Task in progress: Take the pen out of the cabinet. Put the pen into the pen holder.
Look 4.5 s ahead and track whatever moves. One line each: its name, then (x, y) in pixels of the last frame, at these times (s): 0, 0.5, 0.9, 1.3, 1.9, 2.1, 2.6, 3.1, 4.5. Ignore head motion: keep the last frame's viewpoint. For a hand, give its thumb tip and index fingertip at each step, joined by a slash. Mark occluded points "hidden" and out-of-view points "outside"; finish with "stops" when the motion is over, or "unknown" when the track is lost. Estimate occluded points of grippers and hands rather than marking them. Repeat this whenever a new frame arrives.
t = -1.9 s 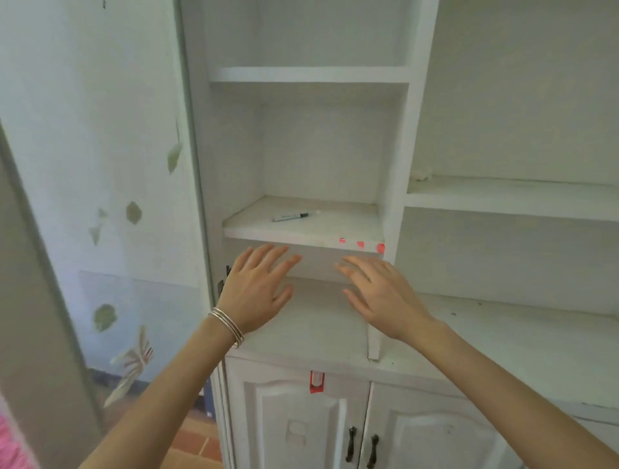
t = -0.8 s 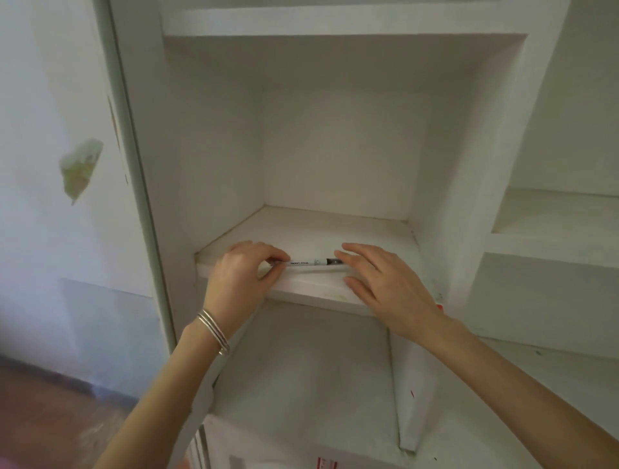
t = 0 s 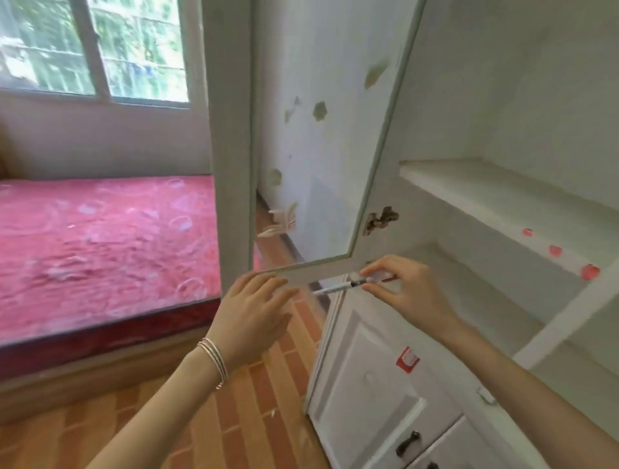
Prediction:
white pen with clear cap: (350, 284) outside outside hidden hidden hidden hidden hidden hidden
left hand: (286, 319)/(290, 295) outside unknown
right hand: (362, 286)/(362, 276) (41, 399)/(45, 390) outside unknown

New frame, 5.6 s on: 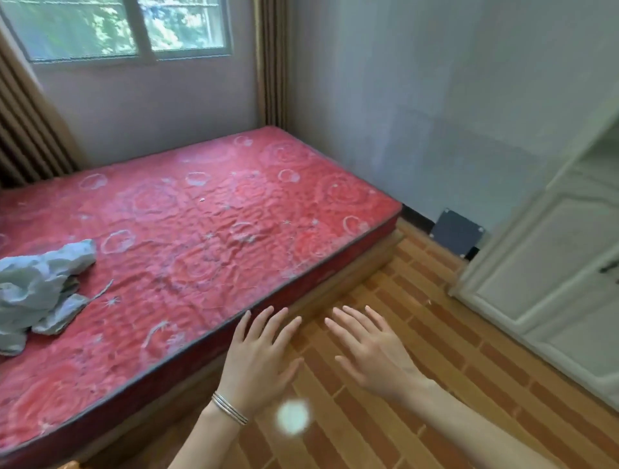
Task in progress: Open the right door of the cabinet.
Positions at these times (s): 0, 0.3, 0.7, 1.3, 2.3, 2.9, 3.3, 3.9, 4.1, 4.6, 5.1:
left hand: (302, 362)/(298, 326) (525, 383)/(519, 344) outside outside outside outside outside outside outside outside outside
right hand: (337, 359)/(330, 325) (553, 413)/(548, 368) outside outside outside outside outside outside outside unknown

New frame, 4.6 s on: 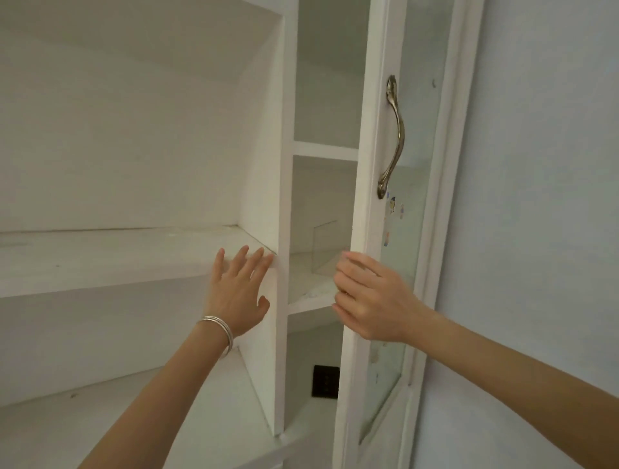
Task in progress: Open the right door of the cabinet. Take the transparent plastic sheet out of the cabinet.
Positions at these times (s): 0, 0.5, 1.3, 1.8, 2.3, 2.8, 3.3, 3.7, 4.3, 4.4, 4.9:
white glass cabinet door with cartoon stickers: (401, 198) (461, 228) (523, 215) (509, 220) (509, 220) (509, 220) (509, 220) (509, 220) hidden hidden hidden
transparent L-shaped plastic sheet: (327, 249) (327, 249) (327, 249) (327, 249) (327, 249) (334, 253) (364, 258) (369, 330) outside outside hidden
left hand: (257, 304)/(261, 260) (294, 308)/(300, 264) (414, 373)/(427, 327) (343, 367)/(354, 323) (310, 294)/(321, 270) (309, 281)/(318, 264) (318, 272)/(325, 243) (357, 319)/(343, 287) outside unknown
right hand: (335, 288)/(351, 292) (451, 307)/(432, 289) outside (477, 322)/(459, 306) (362, 264)/(367, 243) (358, 244)/(356, 235) (415, 260)/(416, 253) (454, 316)/(453, 317) outside outside unknown

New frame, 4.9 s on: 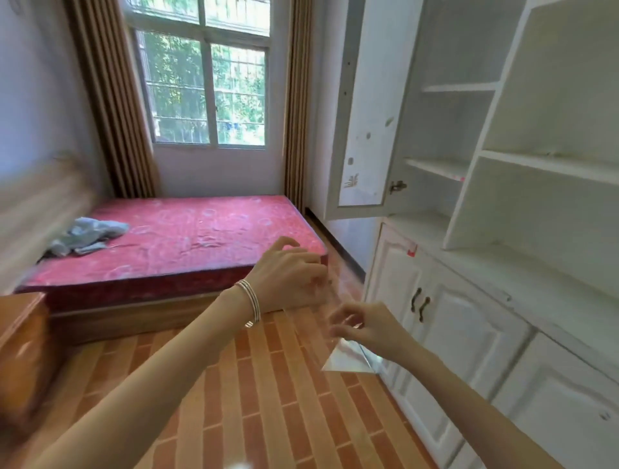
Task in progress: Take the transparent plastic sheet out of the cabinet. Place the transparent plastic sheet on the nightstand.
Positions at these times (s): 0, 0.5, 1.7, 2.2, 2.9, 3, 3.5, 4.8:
transparent L-shaped plastic sheet: (343, 334) (135, 317) outside outside outside outside outside outside
left hand: (323, 288)/(315, 289) (91, 294)/(106, 287) outside outside outside outside outside outside
right hand: (328, 333)/(327, 326) (159, 291)/(153, 289) outside outside outside outside outside outside

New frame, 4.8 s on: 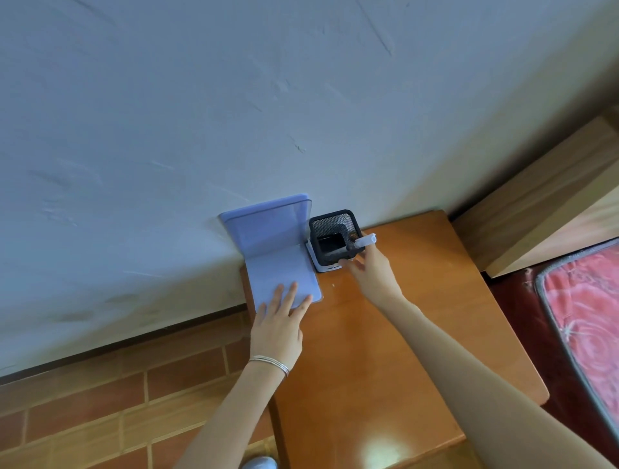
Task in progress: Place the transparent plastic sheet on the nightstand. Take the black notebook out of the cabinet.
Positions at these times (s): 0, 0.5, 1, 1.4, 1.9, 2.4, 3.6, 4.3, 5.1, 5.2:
left hand: (298, 317)/(310, 285) (297, 320)/(307, 286) (404, 266)/(406, 229) unknown
right hand: (342, 259)/(345, 244) (341, 260)/(367, 225) (518, 322)/(573, 241) unknown

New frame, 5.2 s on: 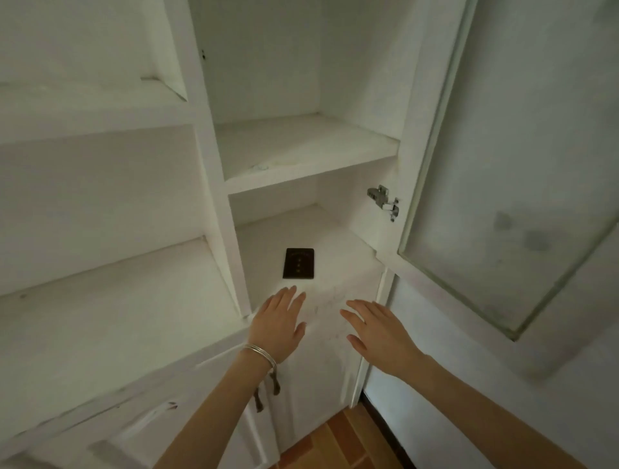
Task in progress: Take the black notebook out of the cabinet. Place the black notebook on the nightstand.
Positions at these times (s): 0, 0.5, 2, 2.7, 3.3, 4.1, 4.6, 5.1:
small black notebook: (299, 263) (299, 263) (236, 378) outside hidden hidden hidden hidden
left hand: (304, 322)/(302, 293) (310, 284)/(298, 273) (201, 443)/(185, 420) unknown
right hand: (349, 343)/(345, 315) (336, 288)/(331, 270) (230, 367)/(224, 362) unknown

